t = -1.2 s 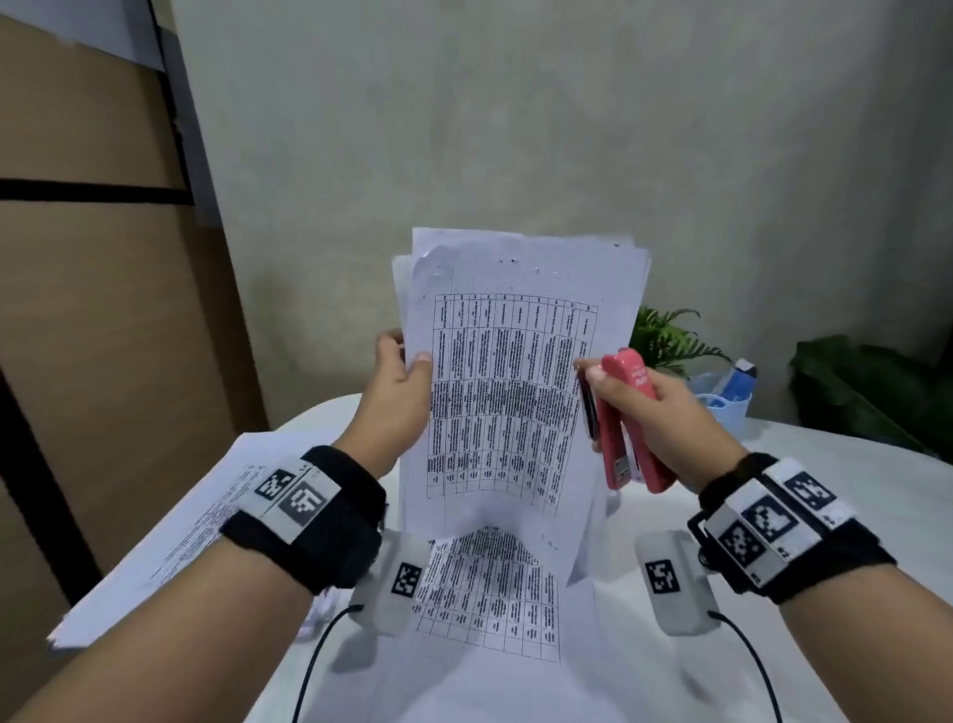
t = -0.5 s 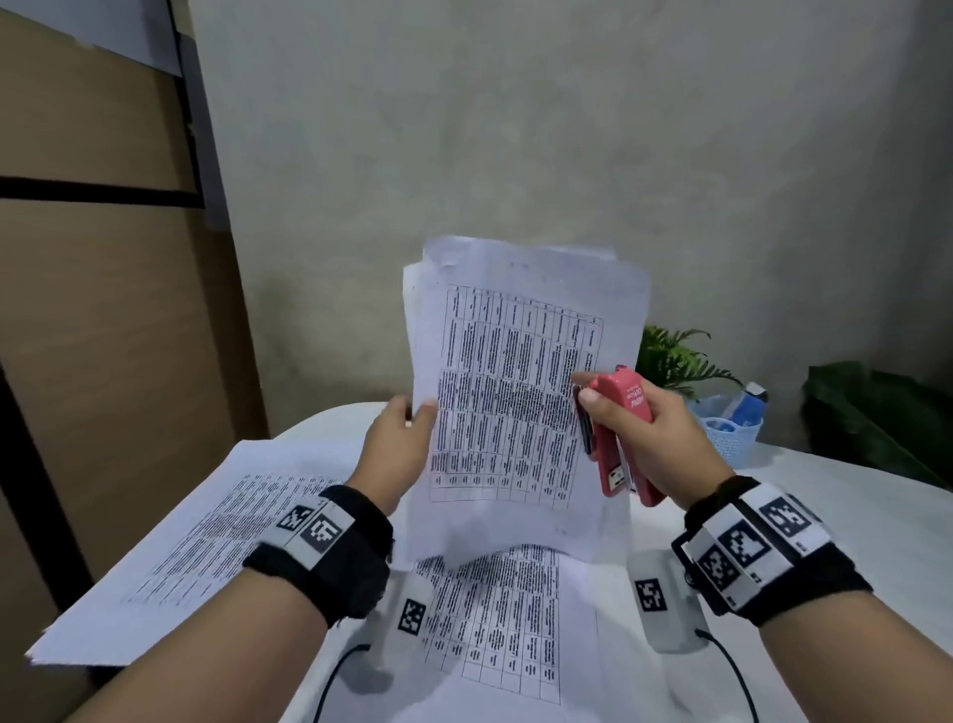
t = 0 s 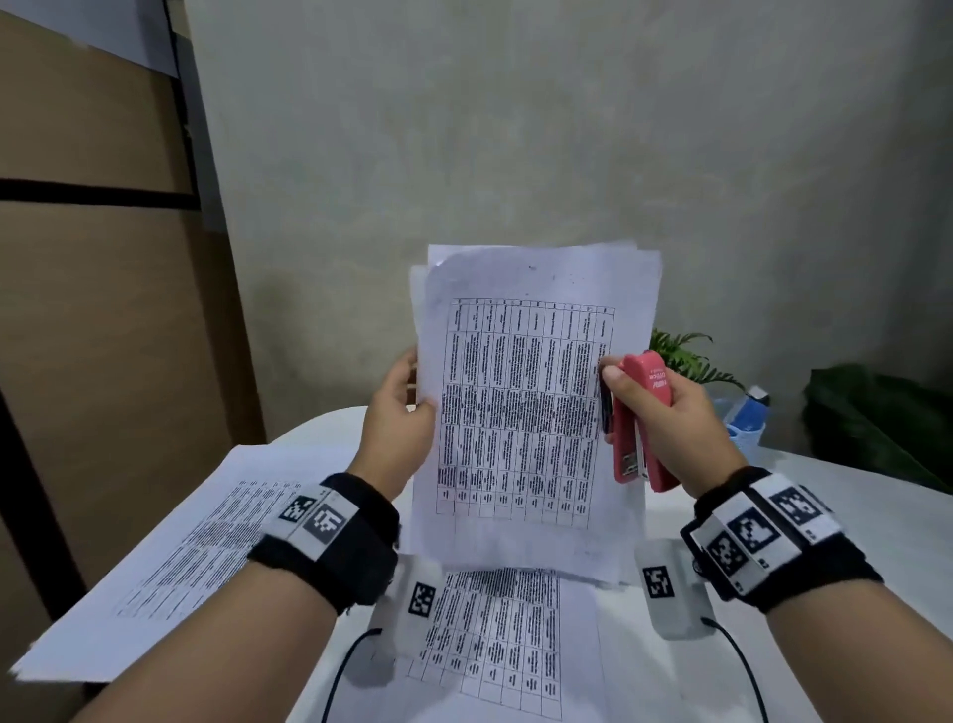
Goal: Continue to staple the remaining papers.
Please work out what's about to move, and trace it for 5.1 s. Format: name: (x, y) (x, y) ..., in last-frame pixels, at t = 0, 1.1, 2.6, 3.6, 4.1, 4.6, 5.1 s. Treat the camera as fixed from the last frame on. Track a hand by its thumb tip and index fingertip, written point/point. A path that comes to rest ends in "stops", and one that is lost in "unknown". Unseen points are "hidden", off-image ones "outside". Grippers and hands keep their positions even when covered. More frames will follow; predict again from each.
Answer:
red stapler: (637, 419) (648, 427) (679, 323) (470, 218) (567, 333) (573, 557) (604, 584)
set of printed sheets: (529, 410) (520, 407) (480, 398) (485, 417) (307, 420) (257, 544) (202, 546)
left hand: (429, 395)/(435, 347) (421, 314)/(420, 326) (425, 365)/(423, 372) (448, 405)/(454, 393) (239, 379)/(261, 352) (221, 494)/(203, 468) (437, 545)/(410, 553)
right hand: (607, 370)/(597, 367) (618, 370)/(598, 366) (656, 276)/(659, 287) (445, 142)/(454, 201) (535, 269)/(545, 320) (513, 513)/(544, 556) (542, 576)/(577, 592)

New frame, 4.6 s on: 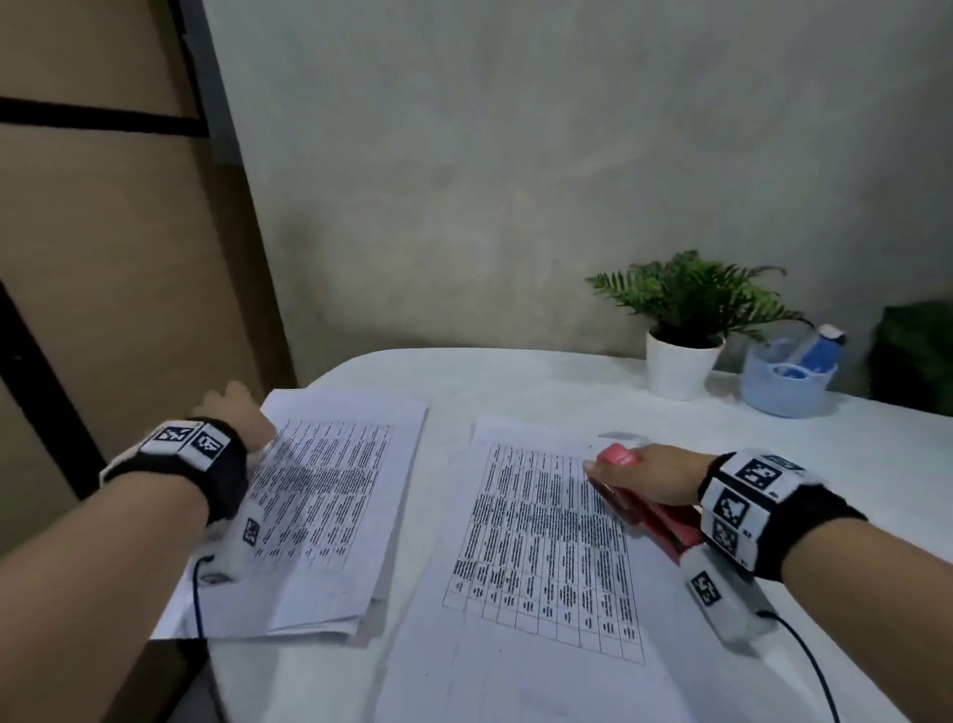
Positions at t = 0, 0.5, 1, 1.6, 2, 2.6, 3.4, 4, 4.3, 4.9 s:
red stapler: (643, 504) (681, 532) (674, 534) (737, 412) (726, 395) (740, 412) (741, 372) outside (641, 104) (613, 99)
set of printed sheets: (316, 489) (284, 494) stops
set of printed sheets: (543, 540) (543, 540) (610, 587) (629, 366) (642, 358) (642, 376) (659, 340) (626, 351) (629, 359) (647, 368)
left hand: (268, 438)/(247, 412) (495, 490)/(470, 498) (527, 511)/(493, 525) (492, 316)/(494, 296) (492, 323)/(480, 291) (492, 292)/(487, 245) (485, 271)/(488, 267) (503, 313)/(516, 306) (511, 319)/(528, 314) (518, 336)/(535, 334)
right hand: (578, 459)/(609, 502) (615, 523)/(647, 538) (611, 529)/(638, 530) (710, 357)/(665, 373) (689, 326)/(674, 354) (709, 350)/(686, 332) (711, 298)/(699, 318) outside (606, 14)/(617, 68) outside/(575, 74)

